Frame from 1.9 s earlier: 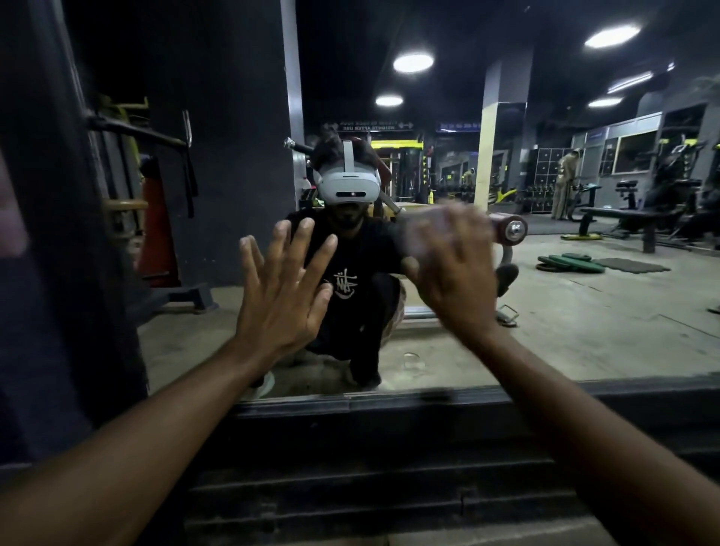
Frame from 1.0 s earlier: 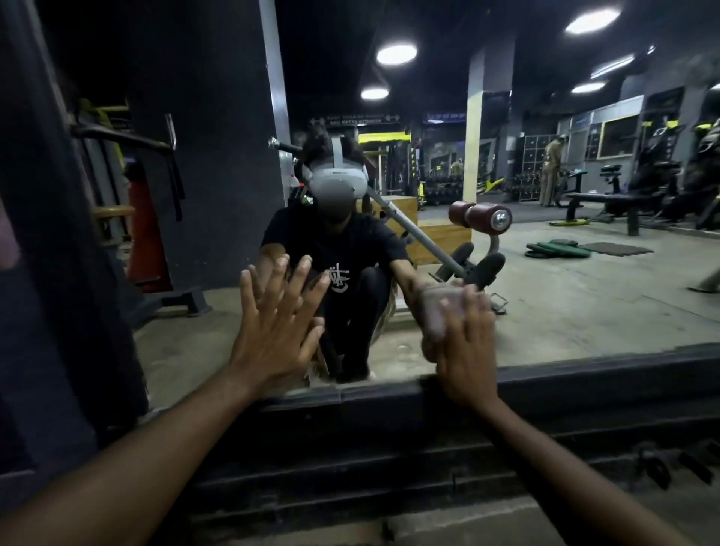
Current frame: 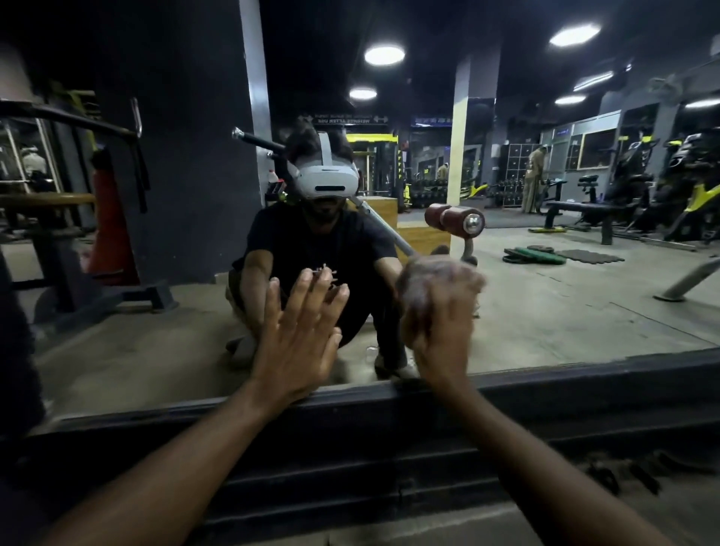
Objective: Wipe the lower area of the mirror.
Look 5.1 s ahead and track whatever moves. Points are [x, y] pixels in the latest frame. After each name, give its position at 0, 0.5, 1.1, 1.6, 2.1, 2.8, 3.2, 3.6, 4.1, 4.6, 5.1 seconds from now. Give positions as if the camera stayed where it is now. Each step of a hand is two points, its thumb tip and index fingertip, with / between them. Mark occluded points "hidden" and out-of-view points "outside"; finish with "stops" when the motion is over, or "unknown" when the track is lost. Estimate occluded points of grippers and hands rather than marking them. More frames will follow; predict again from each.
grey-purple cleaning cloth: [439, 286] [431, 351] [507, 249] [555, 323] [592, 290] [591, 225] [653, 252] [668, 208] [620, 329] [698, 317] outside
left hand: [333, 328]/[336, 282] [356, 352]/[369, 311] [424, 290]/[428, 244] [442, 351]/[460, 305] [478, 290]/[496, 243] [528, 278]/[543, 230] [542, 297]/[553, 249] [576, 298]/[584, 253] [570, 337]/[579, 296] [620, 325]/[633, 288] [671, 250]/[679, 207]
right hand: [419, 308]/[433, 267] [422, 383]/[417, 347] [495, 276]/[502, 239] [535, 348]/[547, 317] [575, 313]/[601, 272] [572, 258]/[586, 218] [624, 277]/[635, 246] [638, 228]/[644, 197] [609, 364]/[604, 336] [689, 343]/[685, 317] outside

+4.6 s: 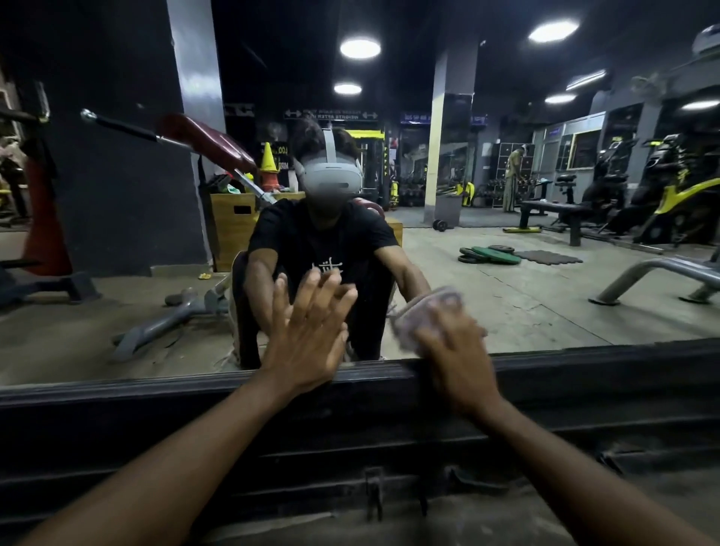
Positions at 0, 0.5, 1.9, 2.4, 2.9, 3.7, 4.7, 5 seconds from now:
grey-purple cleaning cloth: [431, 319] [486, 193] [580, 279] [624, 169] [566, 275] [679, 246] [675, 232] [648, 260]
left hand: [340, 326]/[346, 285] [372, 241]/[372, 191] [437, 317]/[448, 267] [488, 251]/[487, 199] [482, 316]/[495, 268] [566, 289]/[574, 242] [586, 285]/[597, 234] [601, 290]/[608, 240]
right hand: [420, 348]/[416, 319] [462, 218]/[468, 175] [560, 290]/[588, 264] [603, 168]/[626, 146] [540, 297]/[545, 261] [653, 258]/[685, 222] [655, 256]/[670, 220] [643, 283]/[640, 250]

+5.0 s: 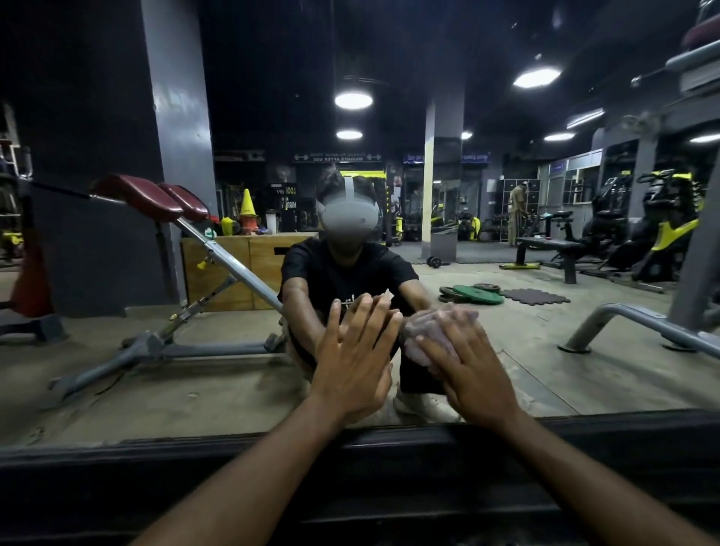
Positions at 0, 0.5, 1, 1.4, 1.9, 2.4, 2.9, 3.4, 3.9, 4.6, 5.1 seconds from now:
grey-purple cleaning cloth: [436, 334] [482, 371] [581, 366] [617, 278] [644, 315] [596, 372] [677, 313] outside [715, 363] outside outside
left hand: [385, 367]/[390, 313] [425, 397]/[426, 345] [447, 398]/[455, 350] [469, 344]/[465, 297] [503, 374]/[522, 326] [540, 391]/[548, 341] [557, 337]/[558, 284] [597, 347]/[614, 300] [622, 377]/[635, 330] [675, 297]/[683, 250] [671, 369]/[686, 325]
right hand: [434, 359]/[425, 324] [480, 398]/[468, 362] [555, 382]/[566, 349] [594, 287]/[603, 258] [624, 333]/[627, 298] [586, 402]/[590, 361] [661, 331]/[684, 291] [719, 311]/outside [671, 384]/[712, 344] outside outside

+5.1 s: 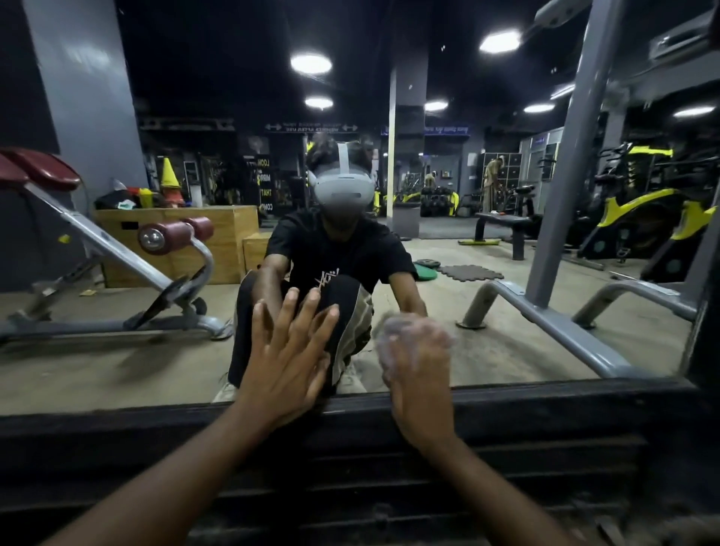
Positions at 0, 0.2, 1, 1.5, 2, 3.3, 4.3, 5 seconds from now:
grey-purple cleaning cloth: [411, 343] [499, 351] [574, 216] [565, 221] [619, 241] [613, 347] [606, 340] [649, 358]
left hand: [321, 354]/[327, 306] [339, 391]/[357, 344] [387, 282]/[393, 233] [439, 258]/[440, 200] [542, 264]/[553, 213] [492, 368]/[496, 320] [456, 352]/[456, 305] [492, 410]/[497, 362]
right hand: [394, 365]/[394, 324] [471, 362]/[488, 327] [552, 221]/[584, 195] [546, 234]/[578, 203] [602, 267]/[607, 225] [582, 360]/[615, 330] [575, 360]/[611, 320] [646, 372]/[639, 342]

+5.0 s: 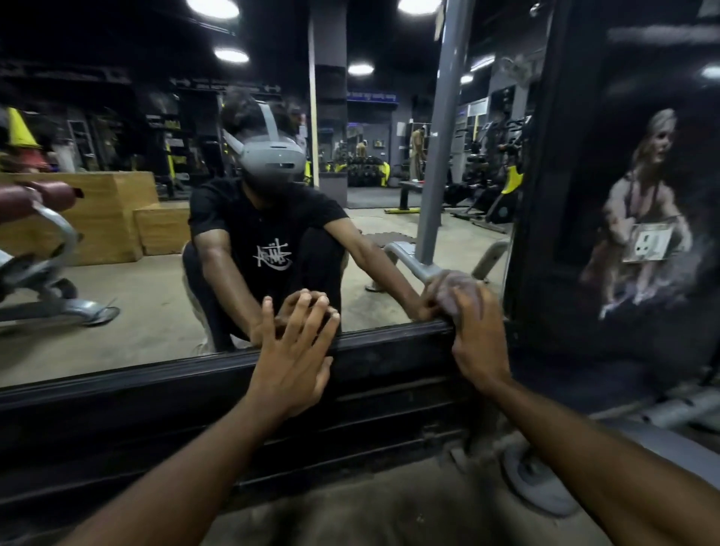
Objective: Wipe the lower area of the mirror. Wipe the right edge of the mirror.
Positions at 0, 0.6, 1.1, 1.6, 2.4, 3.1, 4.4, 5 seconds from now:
grey-purple cleaning cloth: [461, 296] [348, 312] outside hidden hidden hidden hidden hidden
left hand: [321, 360]/[326, 312] [209, 376]/[211, 323] outside unknown
right hand: [459, 309]/[454, 282] [327, 327]/[352, 306] outside/[4, 233] unknown

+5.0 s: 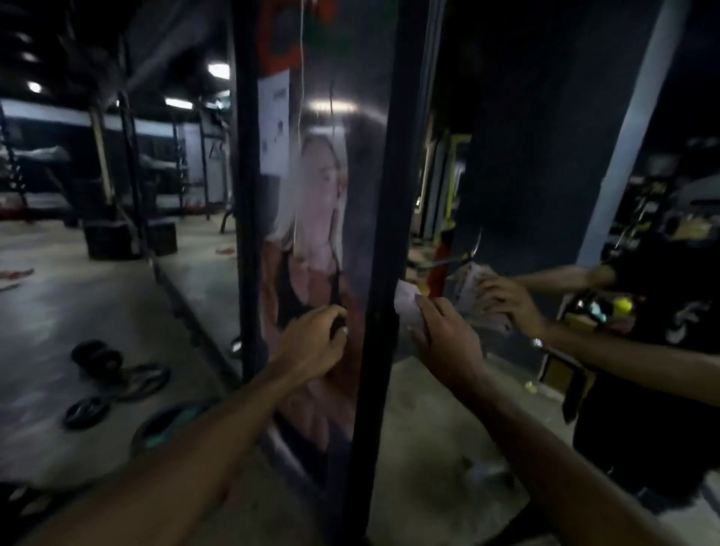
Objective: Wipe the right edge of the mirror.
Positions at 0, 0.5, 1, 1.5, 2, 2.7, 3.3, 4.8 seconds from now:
grey-purple cleaning cloth: [409, 304] [405, 2] outside outside outside outside outside [393, 59]
left hand: [344, 329]/[344, 316] [368, 44]/[373, 27] outside outside [416, 4]/outside [413, 12]/outside outside outside
right hand: [415, 327]/[422, 299] [402, 29]/outside outside outside outside outside outside [398, 84]/[387, 53]

